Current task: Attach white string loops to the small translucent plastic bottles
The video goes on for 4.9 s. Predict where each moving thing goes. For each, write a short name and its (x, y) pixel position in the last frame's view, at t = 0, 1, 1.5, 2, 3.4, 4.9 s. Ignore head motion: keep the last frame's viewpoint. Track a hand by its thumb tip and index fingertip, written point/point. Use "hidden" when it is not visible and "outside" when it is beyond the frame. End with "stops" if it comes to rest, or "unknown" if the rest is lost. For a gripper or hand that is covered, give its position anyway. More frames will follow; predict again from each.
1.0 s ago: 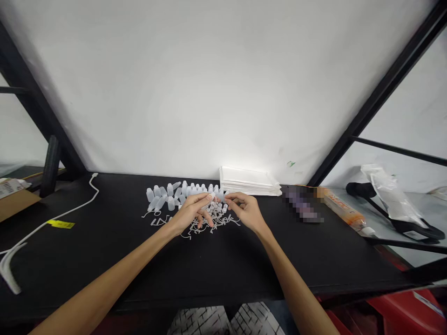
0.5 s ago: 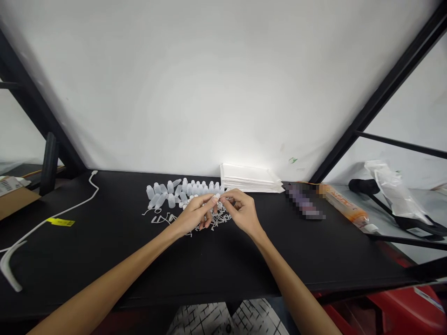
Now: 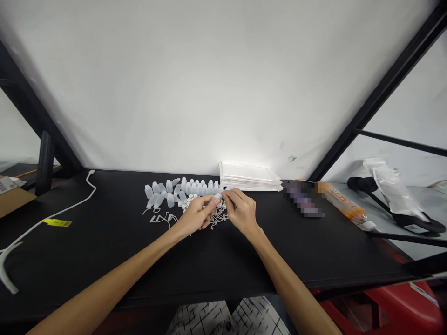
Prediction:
small translucent plastic bottle: (217, 197) (217, 199) (197, 190) hidden (237, 196) hidden
left hand: (222, 199)/(213, 212) (220, 197)/(211, 210) (204, 182)/(205, 190) unknown
right hand: (227, 195)/(221, 196) (245, 185)/(239, 185) (244, 188)/(243, 190) (225, 199)/(224, 202) (237, 192)/(238, 194) (237, 192)/(234, 192)

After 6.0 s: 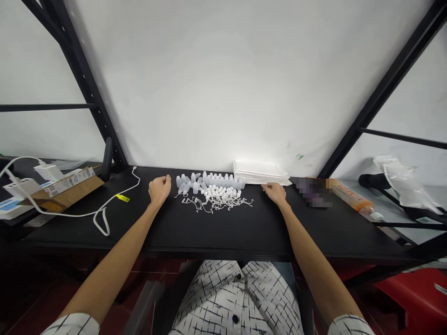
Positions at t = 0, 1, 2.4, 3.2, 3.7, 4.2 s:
small translucent plastic bottle: hidden (191, 178) (216, 180) (218, 186) stops
left hand: (168, 176)/(167, 187) (191, 172)/(188, 178) (221, 182)/(221, 177) (221, 187)/(221, 181) (219, 185)/(220, 178) (221, 188)/(221, 176)
right hand: (263, 185)/(264, 192) (254, 175)/(252, 177) (233, 183)/(232, 182) (223, 185)/(219, 183) (223, 184)/(215, 180) (222, 184)/(217, 183)

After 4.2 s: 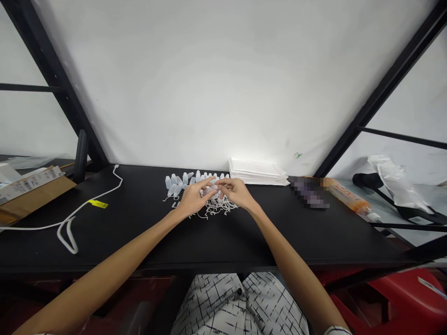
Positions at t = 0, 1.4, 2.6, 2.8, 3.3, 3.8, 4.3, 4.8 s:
small translucent plastic bottle: (213, 186) (214, 188) (213, 185) (213, 184) (211, 184) (212, 188) (204, 186) (203, 184)
left hand: (217, 190)/(216, 176) (212, 191)/(218, 186) (212, 189)/(215, 182) (211, 188)/(215, 182) (212, 187)/(216, 181) (212, 188)/(216, 183) (209, 187)/(211, 182) (210, 185)/(208, 185)
right hand: (219, 186)/(213, 185) (215, 189)/(215, 188) (216, 185)/(213, 183) (216, 185)/(214, 183) (214, 184)/(213, 182) (216, 187)/(212, 183) (237, 182)/(234, 184) (240, 192)/(237, 194)

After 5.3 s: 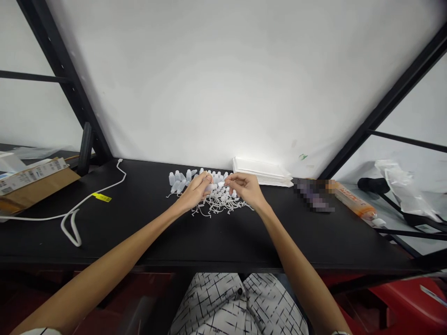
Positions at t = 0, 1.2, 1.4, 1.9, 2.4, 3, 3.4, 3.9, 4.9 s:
small translucent plastic bottle: (210, 186) (213, 189) (214, 187) (214, 189) (213, 189) (213, 189) (211, 187) (212, 188) (221, 183)
white cap with string loop: (225, 184) (217, 192) (217, 190) (217, 191) (216, 191) (215, 192) (213, 190) (214, 191) (226, 181)
left hand: (214, 176)/(211, 184) (212, 180)/(209, 190) (212, 179)/(208, 188) (212, 180)/(210, 189) (212, 180)/(210, 189) (213, 181)/(211, 190) (211, 178)/(210, 187) (213, 179)/(208, 189) (220, 187)/(218, 194)
right hand: (226, 181)/(225, 182) (217, 184)/(219, 198) (217, 184)/(216, 186) (221, 180)/(218, 193) (216, 189)/(216, 195) (214, 193)/(215, 195) (213, 188)/(212, 194) (215, 186)/(218, 197) (227, 180)/(227, 183)

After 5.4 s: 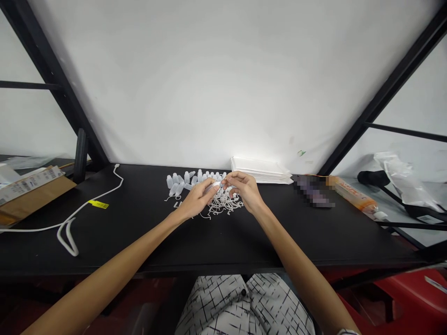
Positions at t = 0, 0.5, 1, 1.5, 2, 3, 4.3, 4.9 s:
small translucent plastic bottle: (217, 184) (218, 185) (216, 185) (215, 185) (223, 178) (263, 186) stops
small translucent plastic bottle: hidden hidden hidden hidden hidden hidden (197, 181) (223, 191)
white cap with string loop: (222, 183) (222, 185) (222, 185) (222, 185) (226, 175) hidden hidden hidden
left hand: (220, 186)/(219, 192) (221, 188)/(220, 193) (221, 188)/(221, 193) (219, 188)/(219, 193) (221, 185)/(225, 187) (191, 175)/(191, 178) (203, 181)/(205, 175) (224, 194)/(227, 187)
right hand: (227, 177)/(227, 180) (225, 179)/(225, 182) (225, 179)/(226, 182) (222, 180)/(222, 184) (233, 171)/(232, 173) (267, 176)/(264, 173) (238, 195)/(238, 198) (236, 185)/(236, 187)

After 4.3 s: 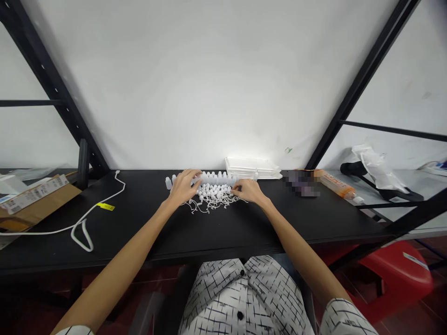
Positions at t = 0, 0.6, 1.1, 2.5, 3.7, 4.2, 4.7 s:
small translucent plastic bottle: (195, 181) (219, 187) (223, 187) (221, 191) stops
left hand: (201, 180)/(202, 174) (220, 189)/(222, 183) (222, 192)/(224, 184) (218, 190)/(222, 181) (217, 191)/(223, 184) stops
right hand: (233, 191)/(233, 193) (230, 181)/(230, 183) (227, 181)/(227, 182) (223, 193)/(221, 192) (222, 189)/(222, 188) stops

